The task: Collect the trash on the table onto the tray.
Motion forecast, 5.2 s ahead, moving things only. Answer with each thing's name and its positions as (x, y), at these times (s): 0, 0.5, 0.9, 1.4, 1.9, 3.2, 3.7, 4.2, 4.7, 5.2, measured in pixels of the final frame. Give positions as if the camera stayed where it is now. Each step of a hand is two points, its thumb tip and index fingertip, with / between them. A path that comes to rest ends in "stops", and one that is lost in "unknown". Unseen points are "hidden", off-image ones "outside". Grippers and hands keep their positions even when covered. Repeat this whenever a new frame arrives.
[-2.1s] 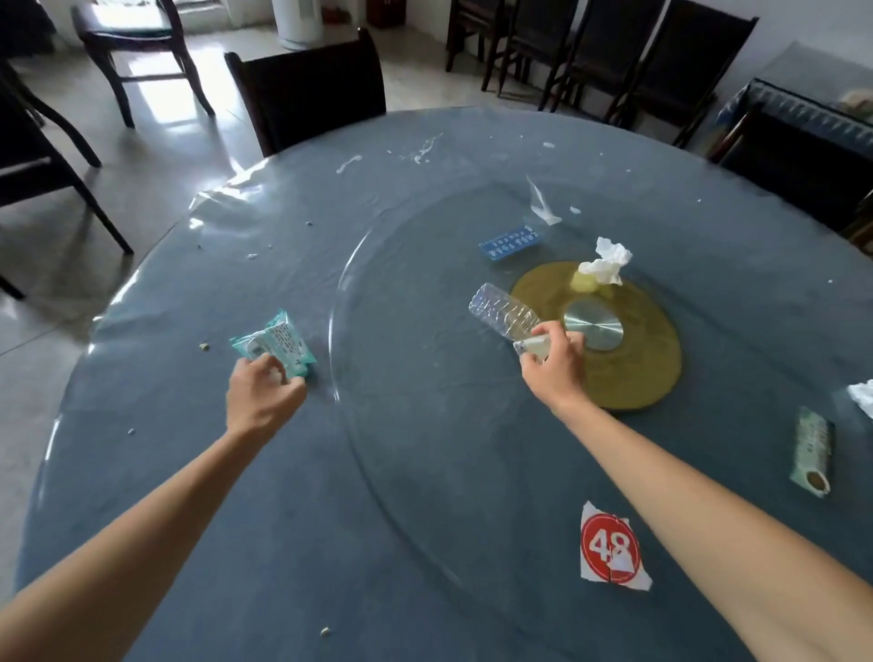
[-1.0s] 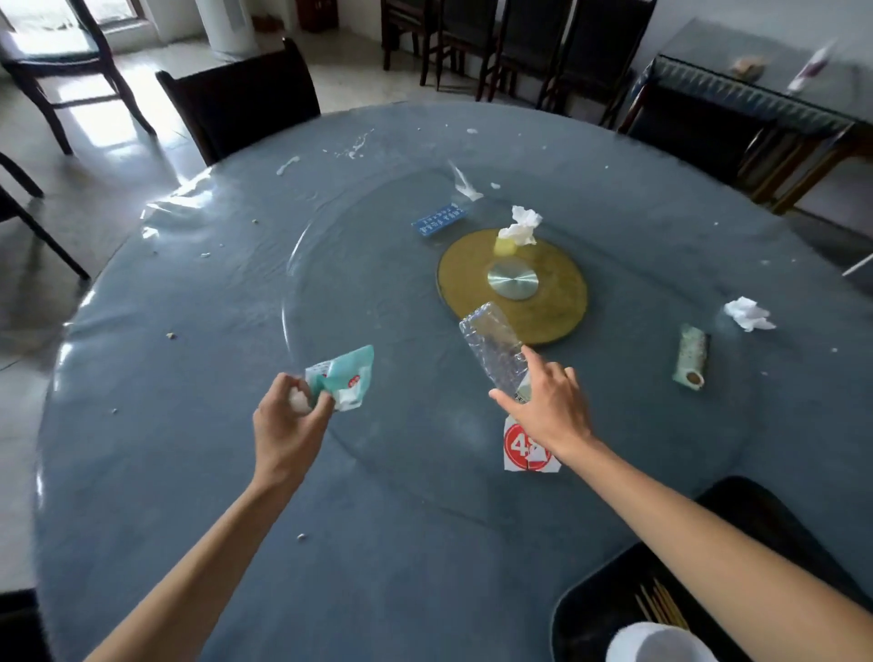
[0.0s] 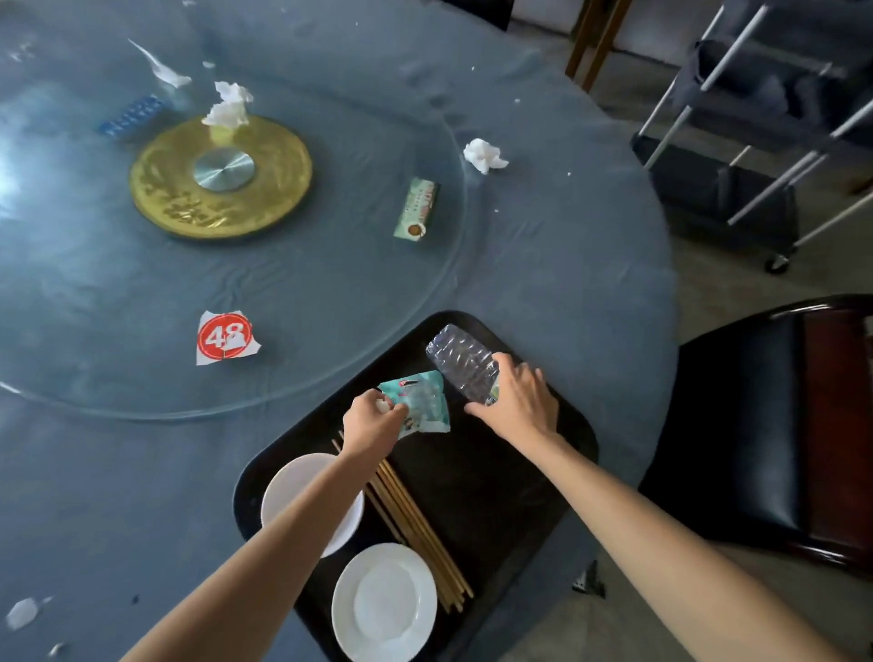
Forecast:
teal plastic packet: (417, 403) (433, 398) (429, 383) (411, 384) (407, 398) stops
small clear plastic cup: (494, 390) (489, 378) (459, 391) (458, 434) stops
crumpled white tissue: (383, 404) (404, 385) (420, 371) (394, 374) (391, 400) stops
crumpled white tissue: (484, 156) (484, 156) (484, 156) (484, 156) (484, 156) (484, 156) (484, 156) (475, 158) (326, 160) (271, 151)
left hand: (401, 406)/(395, 406) (411, 399)/(403, 383) (436, 407)/(402, 356) (451, 445)/(421, 383) (674, 535)/(625, 443) (627, 179)/(591, 164) (564, 178)/(533, 172) (489, 138)/(451, 141) (329, 146)/(325, 141) (274, 139)/(272, 133)
right hand: (463, 411)/(497, 363) (479, 394)/(496, 346) (438, 404)/(471, 346) (514, 469)/(558, 405) (707, 505)/(737, 409) (628, 161)/(599, 128) (521, 145)/(489, 131) (482, 145)/(476, 146) (322, 129)/(304, 128) (220, 106)/(220, 102)

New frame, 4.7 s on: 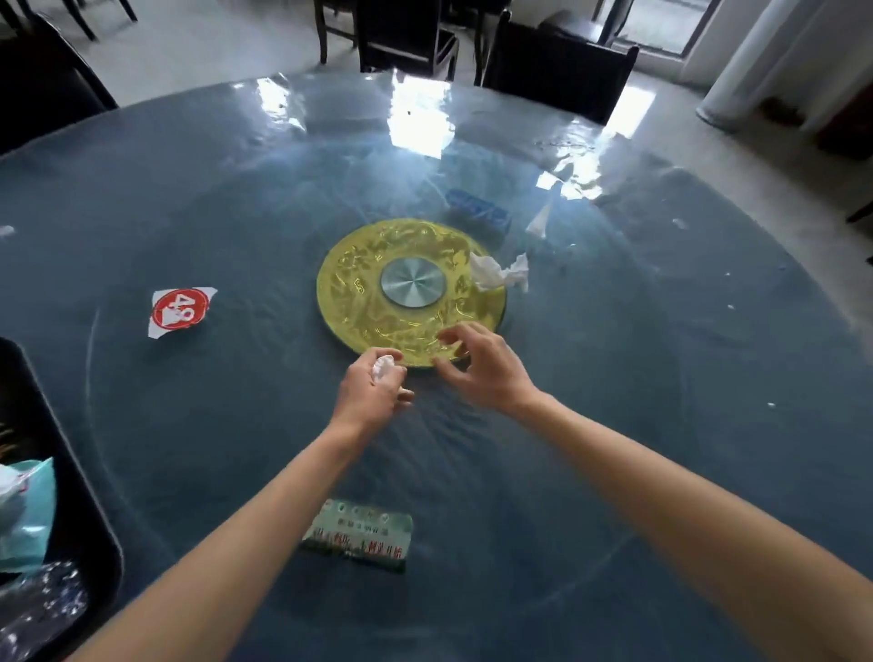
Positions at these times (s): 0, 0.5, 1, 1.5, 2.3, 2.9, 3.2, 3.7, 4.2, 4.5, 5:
crumpled white tissue: (385, 369) (420, 311) (468, 260) (469, 282) (402, 329) (191, 609) outside outside outside outside outside
crumpled white tissue: (498, 272) (500, 266) (542, 263) (535, 273) (511, 332) (431, 525) (251, 617) outside outside outside outside
translucent plastic wrapper scrap: (540, 220) (540, 220) (540, 220) (503, 241) (495, 307) (404, 497) (208, 551) outside outside outside outside
left hand: (397, 367)/(405, 361) (431, 310)/(437, 307) (472, 265)/(475, 252) (474, 286)/(480, 273) (423, 332)/(426, 312) (204, 592)/(201, 566) outside outside outside outside outside
right hand: (435, 357)/(440, 337) (493, 261)/(504, 260) (543, 241)/(538, 231) (509, 258)/(515, 234) (494, 323)/(491, 324) (400, 528)/(413, 485) (232, 581)/(214, 610) outside outside outside outside

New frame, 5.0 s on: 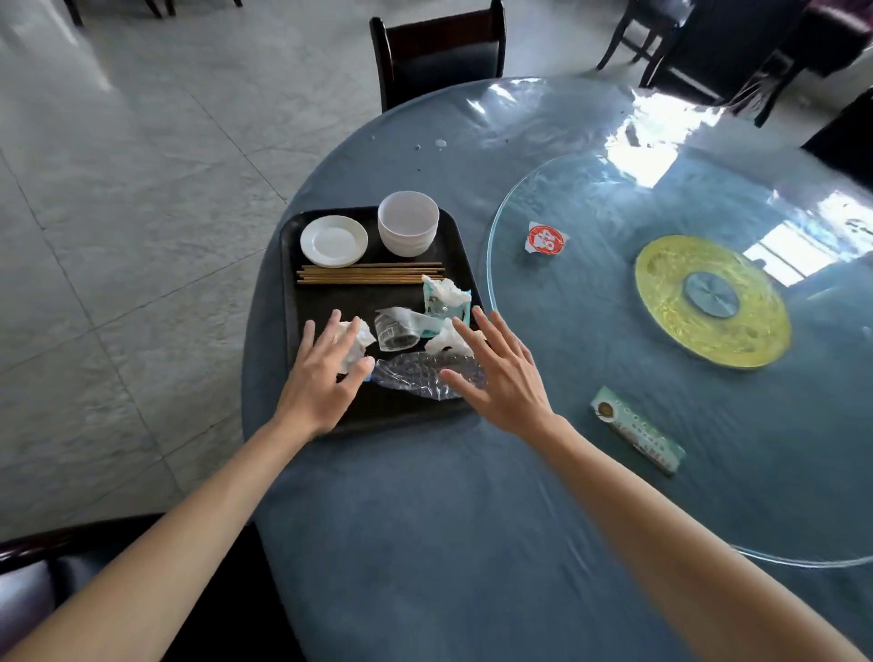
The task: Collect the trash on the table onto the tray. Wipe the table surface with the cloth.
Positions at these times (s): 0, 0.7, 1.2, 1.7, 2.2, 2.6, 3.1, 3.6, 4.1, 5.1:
left hand: (367, 358)/(355, 319) outside/(663, 582) outside unknown
right hand: (445, 370)/(459, 318) outside outside unknown

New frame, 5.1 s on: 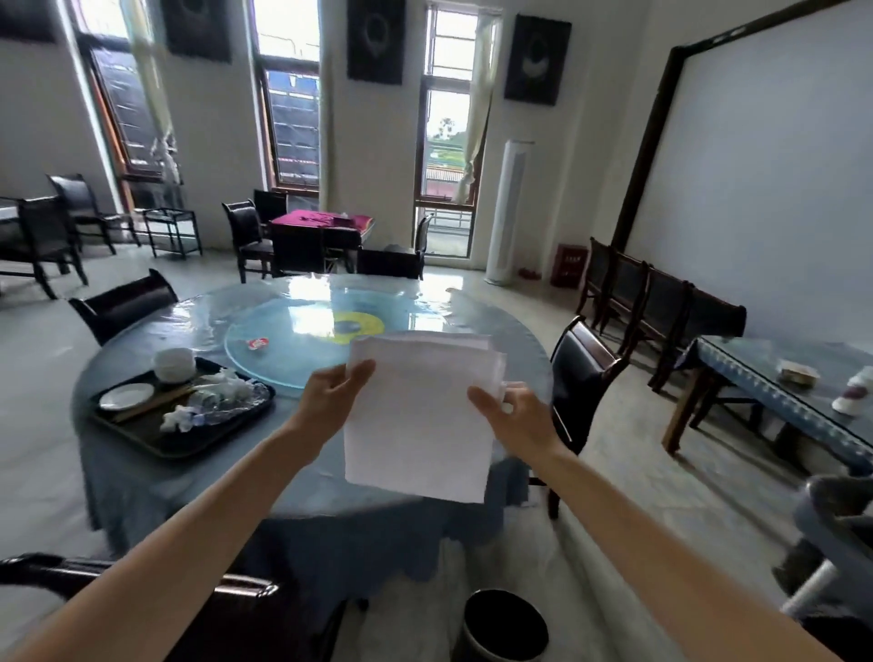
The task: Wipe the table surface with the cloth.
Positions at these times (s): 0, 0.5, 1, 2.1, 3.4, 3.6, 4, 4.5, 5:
white cloth: (421, 416) (266, 324) (86, 297) outside (131, 363) (126, 359) (123, 353) (142, 356) (161, 351)
left hand: (369, 366)/(375, 380) (207, 273)/(217, 298) (1, 241)/(23, 262) outside (113, 332)/(113, 333) (111, 329)/(108, 328) (111, 323)/(111, 321) (111, 349)/(130, 338) (144, 337)/(159, 334)
right hand: (470, 389)/(479, 415) (307, 296)/(312, 318) (126, 265)/(134, 288) (15, 340)/(4, 344) (150, 349)/(150, 352) (149, 346)/(150, 346) (144, 336)/(146, 339) (115, 351)/(140, 343) (144, 342)/(164, 335)

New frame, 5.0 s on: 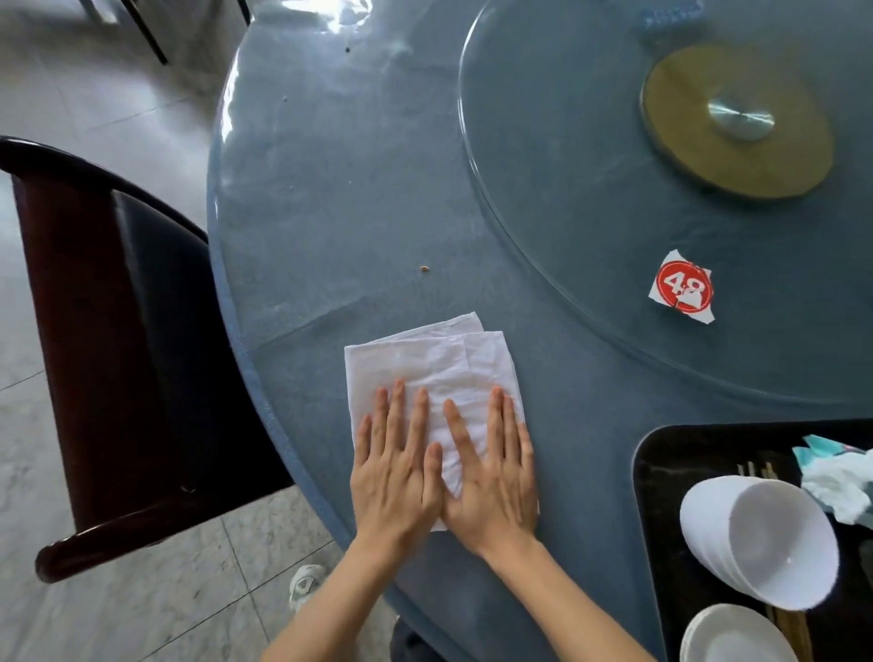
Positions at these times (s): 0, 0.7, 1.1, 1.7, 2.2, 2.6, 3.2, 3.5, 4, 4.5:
white cloth: (436, 416) (370, 242) (323, 168) (292, 96) (304, 81) (318, 57) (337, 21) outside outside outside
left hand: (429, 444)/(416, 395) (351, 245)/(333, 210) (300, 163)/(282, 133) (272, 90)/(261, 65) (287, 73)/(279, 46) (299, 47)/(292, 20) (322, 6)/outside outside outside outside
right hand: (439, 454)/(458, 400) (369, 266)/(389, 222) (320, 185)/(346, 148) (284, 101)/(326, 83) (296, 88)/(334, 66) (309, 66)/(350, 45) (332, 38)/(366, 8) (345, 2)/outside outside outside

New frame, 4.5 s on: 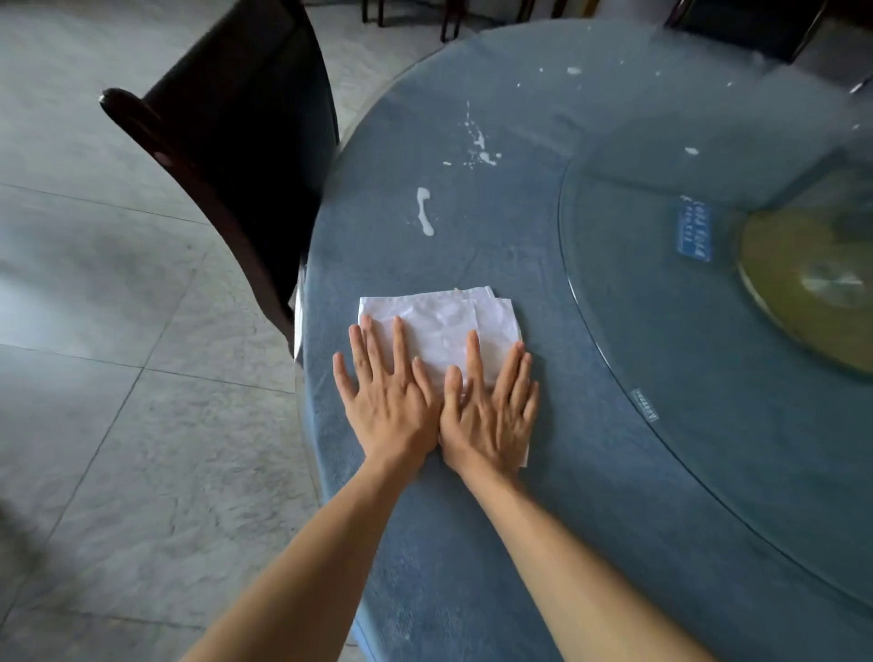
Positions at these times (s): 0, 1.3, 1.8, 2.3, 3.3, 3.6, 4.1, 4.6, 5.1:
white cloth: (442, 375) (442, 208) (449, 167) (460, 137) (495, 86) (506, 80) (526, 80) (528, 79) (523, 44)
left hand: (414, 361)/(390, 317) (419, 186)/(393, 154) (429, 145)/(411, 119) (442, 118)/(425, 91) (492, 64)/(490, 41) (503, 62)/(503, 41) (525, 62)/(527, 42) (525, 59)/(525, 44) (475, 91)/(501, 67)
right hand: (457, 374)/(481, 335) (453, 213)/(483, 197) (463, 171)/(490, 166) (472, 147)/(504, 133) (503, 92)/(534, 94) (511, 85)/(543, 91) (531, 86)/(560, 92) (532, 78)/(565, 93) (515, 69)/(519, 64)

